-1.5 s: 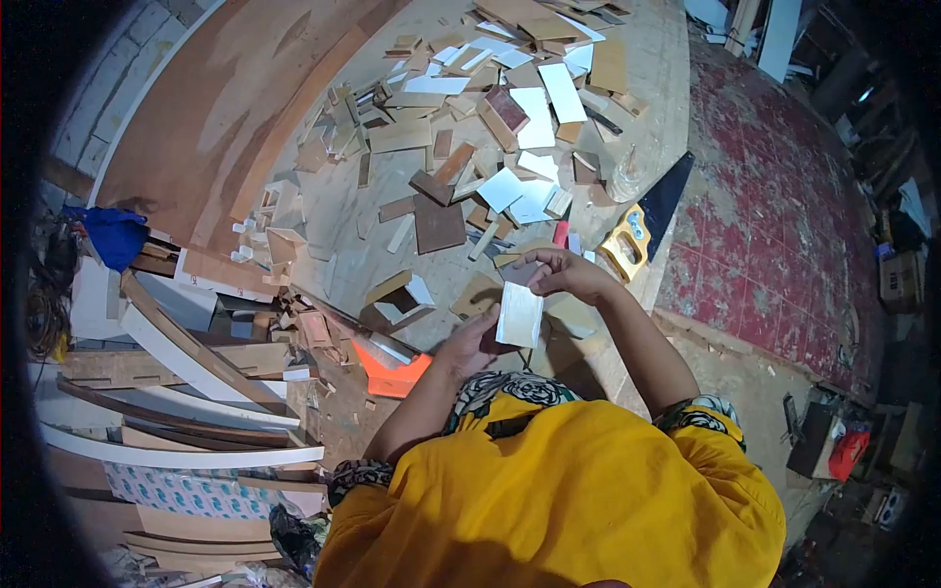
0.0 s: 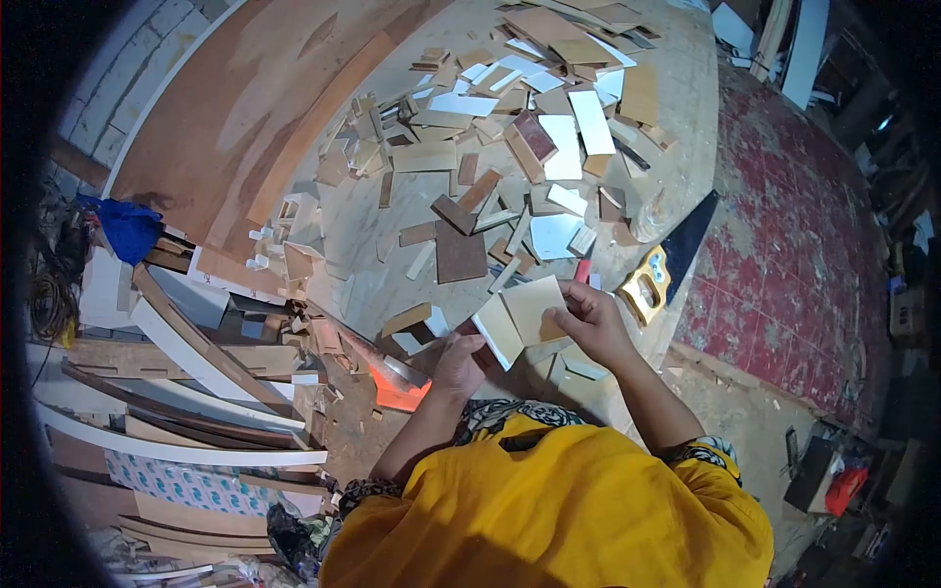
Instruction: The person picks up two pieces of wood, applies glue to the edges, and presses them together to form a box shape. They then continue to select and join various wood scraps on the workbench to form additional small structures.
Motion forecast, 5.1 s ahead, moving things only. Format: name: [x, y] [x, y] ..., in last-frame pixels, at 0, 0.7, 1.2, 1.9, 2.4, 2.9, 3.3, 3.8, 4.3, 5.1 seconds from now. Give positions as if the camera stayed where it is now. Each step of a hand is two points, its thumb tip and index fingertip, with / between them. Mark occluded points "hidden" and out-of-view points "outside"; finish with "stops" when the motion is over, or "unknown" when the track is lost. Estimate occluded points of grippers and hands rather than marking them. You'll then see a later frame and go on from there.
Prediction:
small plywood square with dark brown back: [497, 331] [505, 365] [513, 389] [519, 399] [517, 383] [520, 367] [527, 365] [526, 367] [534, 359] [538, 414]
small plywood square with white back: [537, 309] [548, 345] [558, 373] [566, 382] [562, 364] [565, 359] [569, 353] [564, 356] [569, 346] [579, 387]
left hand: [477, 337]/[497, 310] [488, 381]/[508, 334] [511, 425]/[511, 344] [518, 438]/[518, 348] [511, 407]/[527, 348] [506, 374]/[526, 341] [513, 368]/[535, 342] [515, 373]/[534, 346] [530, 388]/[535, 326] [543, 433]/[557, 381]
right hand: [551, 312]/[543, 291] [562, 355]/[563, 323] [572, 390]/[575, 368] [586, 399]/[593, 391] [574, 378]/[574, 366] [572, 371]/[568, 351] [571, 362]/[569, 337] [568, 366]/[575, 348] [580, 362]/[582, 327] [602, 405]/[592, 393]

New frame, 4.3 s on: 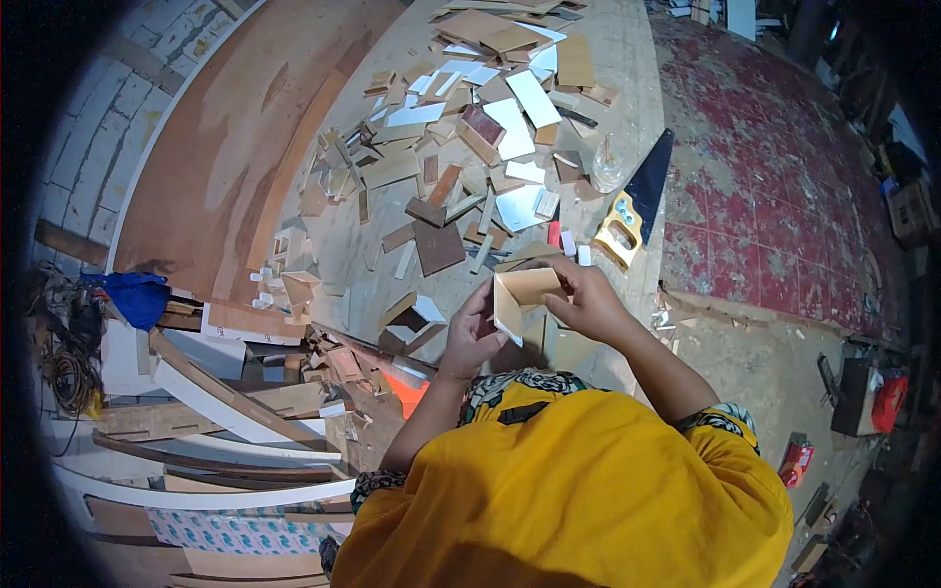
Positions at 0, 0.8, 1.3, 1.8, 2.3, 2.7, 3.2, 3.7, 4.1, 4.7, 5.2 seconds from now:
small plywood square with dark brown back: [507, 310] [510, 351] [505, 341] [508, 333] [508, 325] [486, 329] [418, 320] [348, 306] [310, 308] [312, 285] [329, 253]
small plywood square with white back: [531, 285] [536, 310] [531, 305] [528, 304] [525, 299] [504, 301] [430, 292] [347, 281] [309, 288] [308, 269] [321, 239]
left hand: [503, 333]/[501, 279] [520, 369]/[508, 305] [524, 377]/[504, 293] [516, 370]/[500, 293] [505, 345]/[503, 296] [475, 345]/[485, 298] [394, 326]/[423, 293] [316, 307]/[352, 284] [288, 312]/[315, 286] [293, 287]/[317, 266] [314, 257]/[329, 248]
right hand: [547, 300]/[540, 266] [567, 326]/[546, 310] [563, 317]/[545, 302] [550, 309]/[546, 298] [546, 306]/[540, 292] [526, 307]/[517, 287] [452, 299]/[438, 263] [371, 277]/[355, 257] [327, 284]/[315, 270] [318, 271]/[320, 258] [328, 234]/[327, 233]

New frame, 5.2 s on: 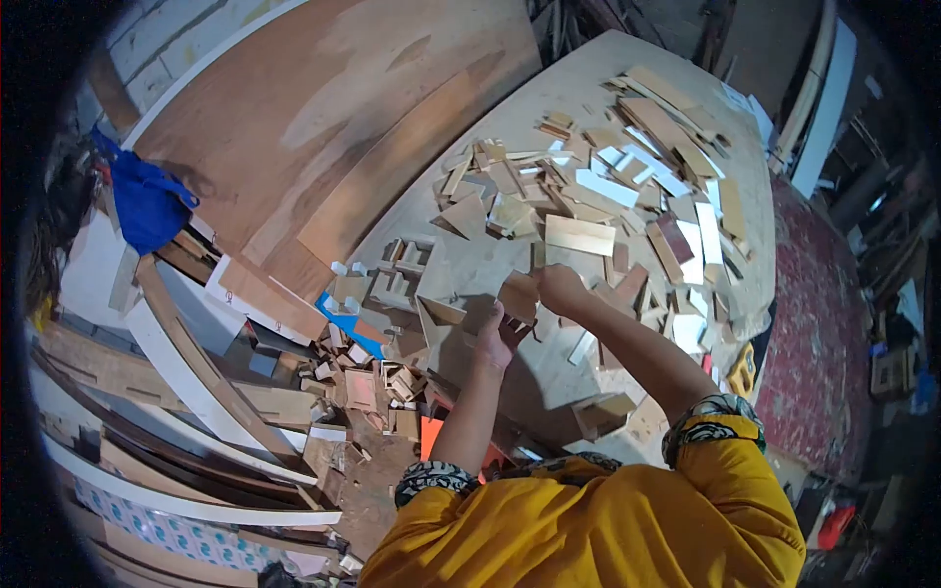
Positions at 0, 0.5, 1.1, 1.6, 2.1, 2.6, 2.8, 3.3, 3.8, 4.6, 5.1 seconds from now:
small plywood square with dark brown back: [515, 306] [480, 280] [467, 280] [457, 275] [445, 269] [447, 244] [423, 238] [409, 304] [489, 344] [565, 370] [570, 370]
small plywood square with white back: [522, 288] [492, 270] [476, 267] [492, 282] [468, 267] [480, 282] [478, 283] [475, 283] [553, 336] [632, 387] [630, 356]
left hand: [498, 303]/[509, 297] [485, 295]/[486, 286] [478, 288]/[473, 286] [518, 308]/[523, 320] [451, 269]/[440, 263] [438, 257]/[434, 258] [424, 257]/[425, 250] [416, 324]/[404, 305] [502, 360]/[490, 336] [577, 390]/[579, 365] [582, 386]/[579, 367]
right hand: [541, 290]/[531, 284] [493, 255]/[482, 256] [477, 254]/[465, 258] [480, 257]/[468, 258] [477, 259]/[469, 260] [488, 286]/[495, 262] [485, 292]/[496, 267] [494, 268]/[486, 259] [580, 323]/[566, 308] [655, 389]/[637, 369] [615, 407]/[628, 362]

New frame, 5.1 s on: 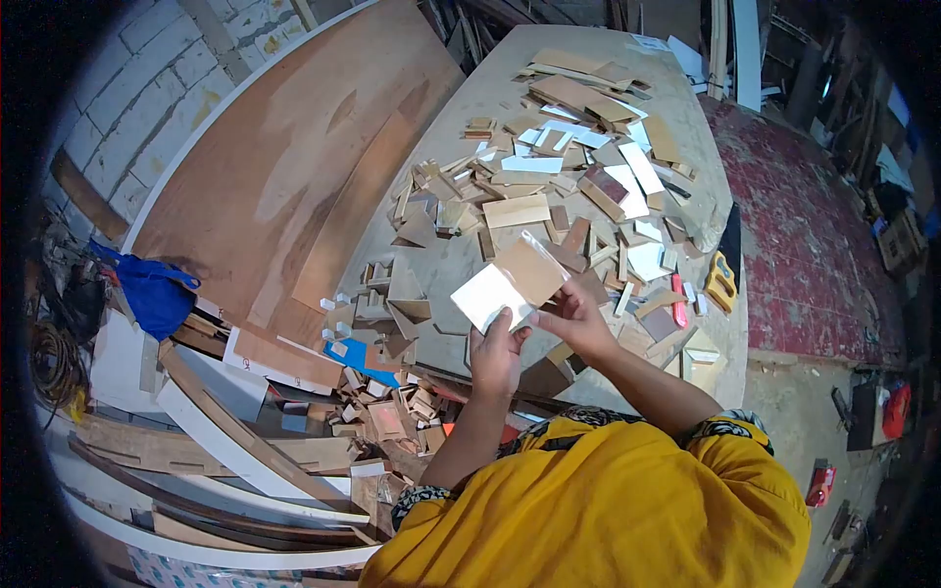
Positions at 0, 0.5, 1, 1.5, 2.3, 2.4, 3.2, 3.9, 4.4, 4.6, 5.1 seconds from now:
small plywood square with dark brown back: [490, 300] [488, 306] [490, 311] [490, 313] [492, 310] [486, 308] [486, 316] [490, 320] [494, 324] [493, 317] [495, 314]
small plywood square with white back: [531, 269] [557, 279] [553, 294] [536, 302] [530, 303] [529, 305] [545, 313] [546, 310] [565, 285] [555, 308] [546, 305]
left hand: [503, 309]/[500, 296] [496, 322]/[493, 305] [500, 327]/[504, 314] [499, 327]/[499, 309] [504, 325]/[503, 305] [500, 324]/[497, 303] [482, 331]/[502, 301] [486, 333]/[501, 305] [490, 340]/[507, 309] [493, 333]/[503, 304] [504, 331]/[505, 312]
right hand: [535, 316]/[534, 276] [572, 276]/[562, 266] [564, 297]/[547, 264] [549, 297]/[537, 277] [540, 302]/[531, 278] [544, 301]/[534, 277] [547, 302]/[532, 287] [550, 299]/[532, 283] [568, 273]/[555, 261] [557, 296]/[543, 285] [556, 298]/[539, 284]

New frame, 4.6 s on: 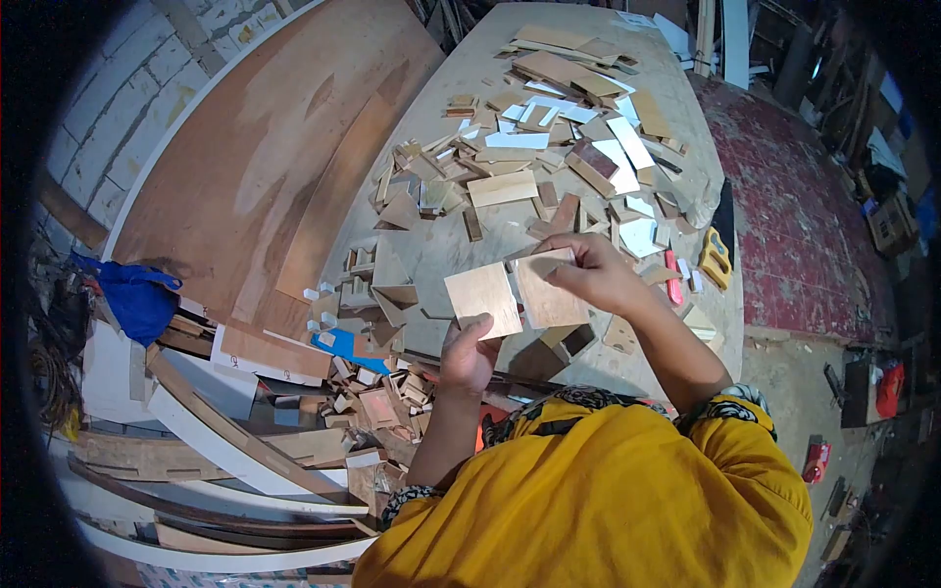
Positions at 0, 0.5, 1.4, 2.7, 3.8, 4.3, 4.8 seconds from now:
small plywood square with dark brown back: [484, 301] [486, 298] [486, 297] [450, 263] [431, 252] stops
small plywood square with white back: [550, 290] [540, 287] [524, 285] [469, 254] [441, 236] [447, 241] [447, 241]
left hand: [485, 319]/[494, 287] [496, 316]/[497, 296] [494, 314]/[489, 290] [452, 275]/[445, 259] [440, 259]/[419, 251] [453, 267]/[408, 262] [478, 284]/[434, 282]
right hand: [552, 277]/[537, 265] [551, 279]/[532, 264] [531, 291]/[517, 263] [476, 257]/[463, 243] [443, 240]/[433, 231] [459, 243]/[441, 211] [486, 212]/[480, 192]

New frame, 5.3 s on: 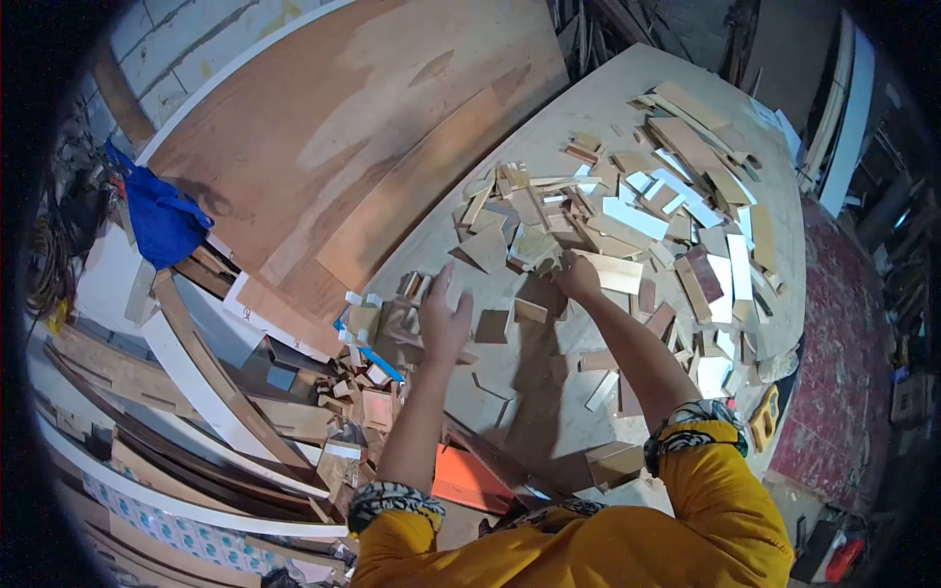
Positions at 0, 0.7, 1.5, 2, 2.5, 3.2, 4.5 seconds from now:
larger pale plywood panel: [482, 247] [482, 247] [483, 249] [473, 200] [466, 426] [705, 524] [727, 538]
glossy yellow-brown wood panel: [534, 245] [534, 245] [523, 251] [589, 219] [687, 370] [771, 502] [774, 530]
left hand: [465, 294]/[451, 266] [476, 253]/[461, 230] [472, 246]/[463, 235] [456, 204]/[458, 194] [460, 446]/[456, 400] [696, 546]/[702, 519] [737, 549]/[733, 531]
right hand: [553, 271]/[562, 254] [548, 253]/[558, 247] [539, 258]/[548, 254] [611, 214]/[602, 214] [709, 382]/[700, 375] [777, 502]/[769, 497] [777, 534]/[769, 526]

